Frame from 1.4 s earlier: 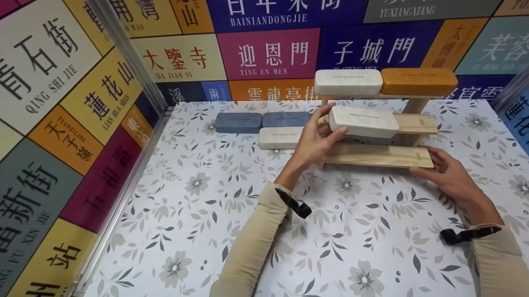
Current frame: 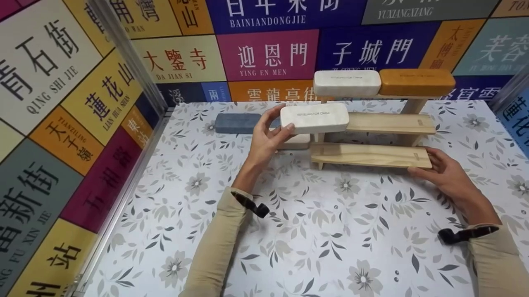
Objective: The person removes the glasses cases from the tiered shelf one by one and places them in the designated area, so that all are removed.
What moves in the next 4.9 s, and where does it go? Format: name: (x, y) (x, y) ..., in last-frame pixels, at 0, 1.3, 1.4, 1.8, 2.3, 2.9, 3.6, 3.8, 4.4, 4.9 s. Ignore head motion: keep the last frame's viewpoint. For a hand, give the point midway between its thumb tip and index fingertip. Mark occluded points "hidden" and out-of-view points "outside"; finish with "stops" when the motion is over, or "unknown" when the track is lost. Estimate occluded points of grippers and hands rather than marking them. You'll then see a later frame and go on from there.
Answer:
white glasses case: (315, 117) (262, 120) (259, 121) (250, 126) (239, 130) (236, 138) stops
left hand: (293, 113) (238, 113) (236, 116) (226, 119) (217, 123) (215, 129) (222, 135) stops

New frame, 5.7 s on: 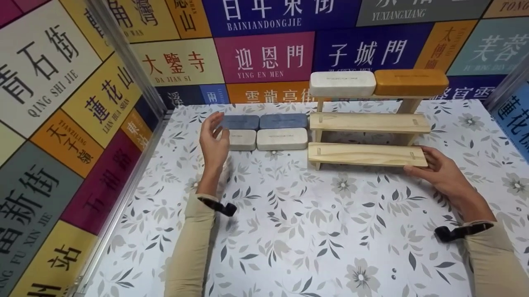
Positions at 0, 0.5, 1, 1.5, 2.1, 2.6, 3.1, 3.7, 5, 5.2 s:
white glasses case: (343, 83) (343, 83) (343, 83) (343, 83) (343, 83) (343, 83) (342, 85) (332, 91) (305, 107) (300, 111)
left hand: (231, 117) (259, 108) (298, 104) (321, 88) (325, 80) (326, 78) (324, 85) (316, 93) (287, 110) (283, 113)

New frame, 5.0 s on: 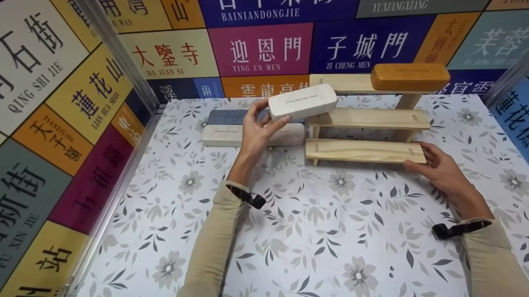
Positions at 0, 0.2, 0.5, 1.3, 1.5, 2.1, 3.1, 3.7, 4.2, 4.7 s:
white glasses case: (303, 102) (298, 106) (292, 114) (285, 129) (278, 137) (276, 151) stops
left hand: (285, 105) (280, 108) (275, 117) (267, 133) (261, 137) (263, 147) (265, 150) (264, 148) (266, 142) (285, 129)

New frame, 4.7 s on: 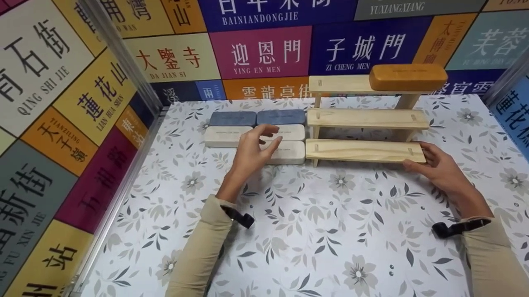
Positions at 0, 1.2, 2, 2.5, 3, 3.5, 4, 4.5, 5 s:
orange glasses case: (408, 78) (408, 78) (408, 78) (408, 78) (410, 78) (409, 78) (402, 80) (379, 89) (334, 99)
left hand: (285, 130) (342, 95) (365, 83) (386, 77) (387, 74) (389, 71) (386, 79) (362, 89) (314, 100)

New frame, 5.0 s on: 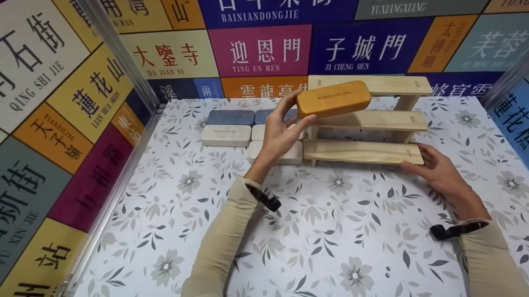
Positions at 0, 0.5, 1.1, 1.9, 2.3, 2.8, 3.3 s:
orange glasses case: (333, 99) (295, 113) (266, 123) (236, 136) (228, 140) (219, 145) (220, 150)
left hand: (313, 100) (275, 109) (245, 118) (217, 130) (211, 134) (203, 139) (204, 143)

